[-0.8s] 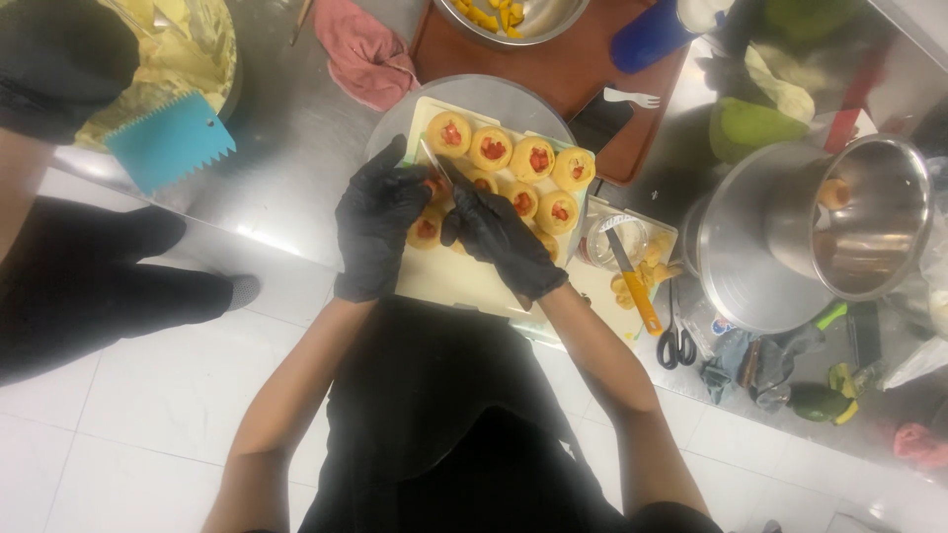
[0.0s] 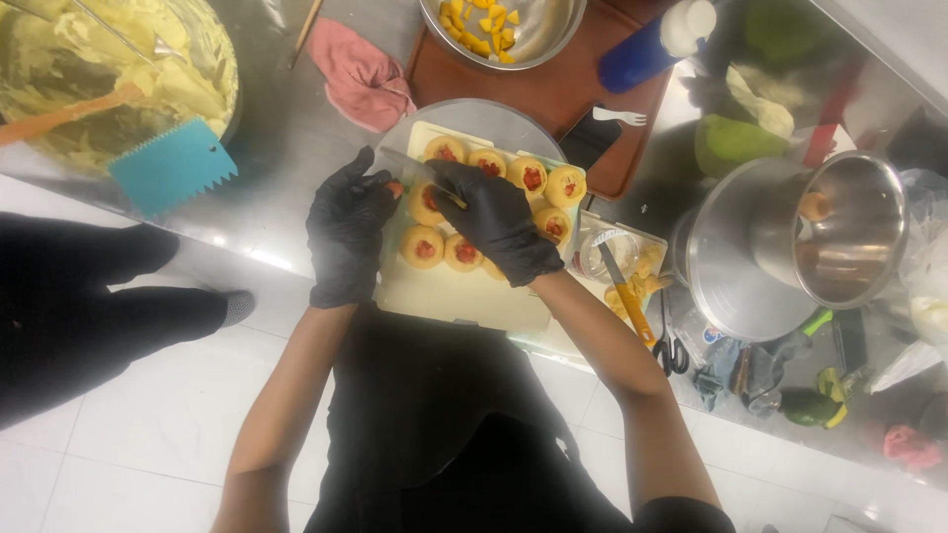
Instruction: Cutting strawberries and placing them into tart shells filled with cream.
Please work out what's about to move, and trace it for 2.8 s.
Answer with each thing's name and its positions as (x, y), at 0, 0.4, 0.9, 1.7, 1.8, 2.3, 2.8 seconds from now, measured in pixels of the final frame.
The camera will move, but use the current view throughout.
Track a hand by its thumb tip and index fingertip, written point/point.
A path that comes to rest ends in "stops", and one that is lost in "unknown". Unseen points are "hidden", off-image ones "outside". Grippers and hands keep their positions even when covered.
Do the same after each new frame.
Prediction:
small knife with wooden handle: (430, 176) (522, 151) (520, 202) (571, 227) (579, 241) (620, 307) (656, 366)
cream-colored board of tarts: (477, 230) (488, 234) (484, 223) (512, 221) stops
round metal cake turntable: (471, 207) (474, 210) (482, 208) (504, 213) stops
left hand: (389, 195)/(367, 158) (426, 211)/(416, 168) (475, 204)/(492, 161) (373, 237)/(362, 199) (372, 251)/(361, 214) (560, 363)/(574, 331) (562, 432)/(574, 398)
right hand: (436, 199)/(434, 171) (495, 185)/(492, 157) (505, 221)/(508, 195) (597, 255)/(614, 219) (689, 311)/(715, 280) (623, 357)/(649, 336) (634, 390)/(658, 372)

